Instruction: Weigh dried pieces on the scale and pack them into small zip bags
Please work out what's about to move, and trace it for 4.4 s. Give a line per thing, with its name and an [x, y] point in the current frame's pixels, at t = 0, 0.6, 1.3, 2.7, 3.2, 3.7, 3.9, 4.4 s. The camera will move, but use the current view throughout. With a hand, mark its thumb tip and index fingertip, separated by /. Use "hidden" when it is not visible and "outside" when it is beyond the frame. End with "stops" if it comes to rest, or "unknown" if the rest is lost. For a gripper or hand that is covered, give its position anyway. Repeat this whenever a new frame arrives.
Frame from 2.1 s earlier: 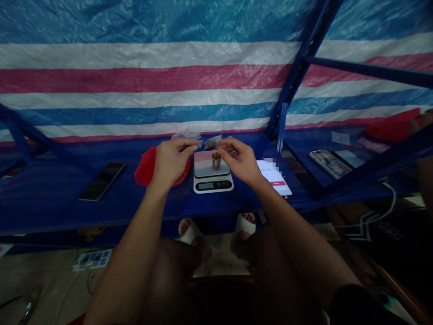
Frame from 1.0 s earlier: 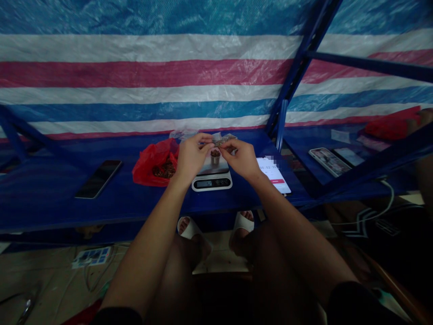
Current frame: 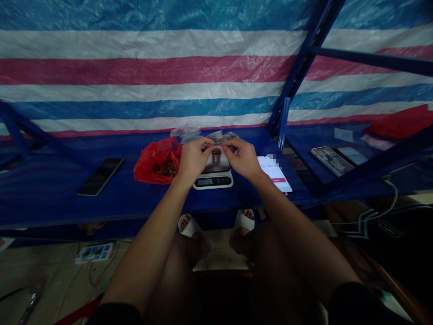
left hand: [212, 147]/[216, 146] [213, 148]/[215, 145] [174, 156]/[172, 163] [216, 147]/[219, 148] [215, 151]/[219, 149] [214, 154]/[219, 145] [214, 154]/[218, 143] [213, 149]/[215, 140]
right hand: [222, 147]/[218, 149] [223, 149]/[218, 150] [229, 147]/[225, 147] [222, 146]/[218, 146] [224, 147]/[220, 147] [229, 161]/[229, 164] [230, 164]/[230, 167] [230, 165]/[230, 167]

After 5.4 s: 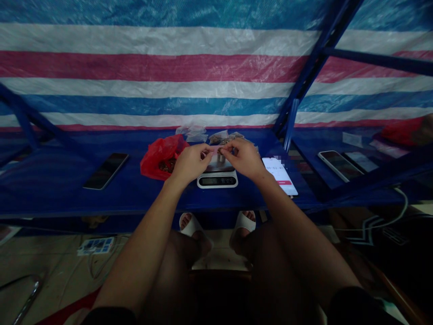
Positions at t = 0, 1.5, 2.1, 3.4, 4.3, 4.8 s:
small clear plastic cup: [221, 157] [222, 155] [226, 148] [220, 152] [216, 153] [213, 145]
small clear zip bag: hidden hidden [211, 118] [206, 155] stops
left hand: [212, 153]/[215, 152] [223, 139]/[226, 123] [217, 119]/[211, 97] [215, 163]/[212, 136] [217, 164]/[218, 136] [218, 159]/[214, 131]
right hand: [223, 150]/[222, 153] [222, 158]/[224, 143] [224, 153]/[229, 140] [218, 159]/[217, 148] [216, 157]/[210, 144] [212, 152]/[211, 133]

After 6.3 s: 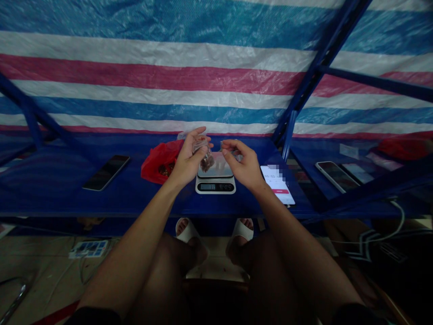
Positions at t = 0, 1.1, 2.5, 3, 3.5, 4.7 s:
small clear zip bag: [206, 158] [214, 161] [214, 160] [217, 165] [217, 165] [215, 159]
left hand: [210, 148]/[206, 129] [218, 151]/[218, 149] [214, 148]/[209, 150] [218, 152]/[214, 154] [219, 155]/[214, 154] [219, 150]/[215, 151]
right hand: [220, 151]/[219, 144] [219, 148]/[220, 150] [221, 152]/[220, 153] [218, 153]/[219, 156] [217, 155]/[218, 157] [222, 151]/[224, 156]

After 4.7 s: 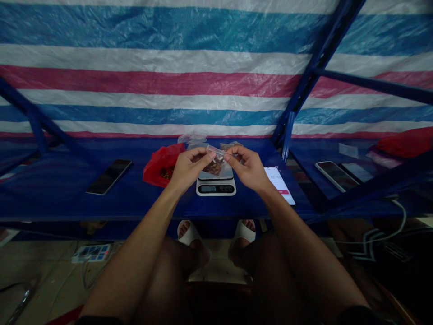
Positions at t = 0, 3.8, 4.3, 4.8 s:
small clear zip bag: [214, 162] [215, 141] stops
red plastic bag of dried pieces: [163, 165] [152, 161] [153, 160] [156, 160]
right hand: [221, 154]/[223, 159] [177, 167]/[174, 163] [178, 161]/[174, 160] [176, 150]/[171, 149]

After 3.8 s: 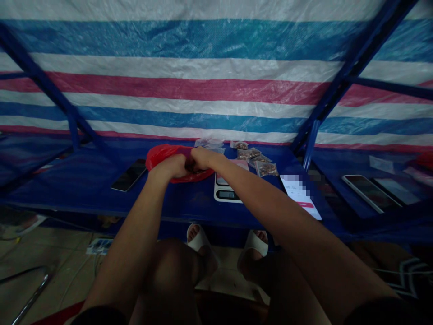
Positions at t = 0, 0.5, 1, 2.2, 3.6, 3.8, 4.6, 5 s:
small clear plastic cup: hidden hidden [201, 150] [240, 169] stops
red plastic bag of dried pieces: [176, 162] [177, 161] [179, 162] [186, 166] stops
right hand: [196, 170]/[193, 165] [199, 164]/[194, 162] [199, 153]/[193, 151] [239, 166]/[234, 161] [242, 168]/[236, 165] [241, 169]/[235, 166] [256, 177]/[257, 176] [258, 182]/[259, 184]

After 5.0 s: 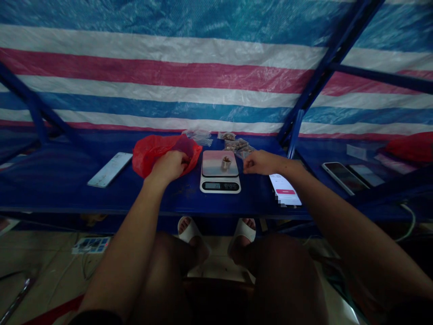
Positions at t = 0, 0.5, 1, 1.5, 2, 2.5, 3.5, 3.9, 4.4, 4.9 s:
left hand: [184, 165]/[190, 164] [178, 167]/[185, 164] [179, 158]/[184, 156] [187, 154]/[191, 155] [226, 155]/[232, 159] [225, 157]/[232, 158] [229, 152]/[234, 153] [234, 155]/[241, 150] [211, 167]/[207, 171] [215, 160]/[213, 165]
right hand: [244, 173]/[245, 174] [229, 153]/[225, 152] [221, 144]/[223, 150] [231, 144]/[230, 150] [236, 148]/[230, 152] [235, 149]/[230, 152] [234, 151]/[231, 153] stops

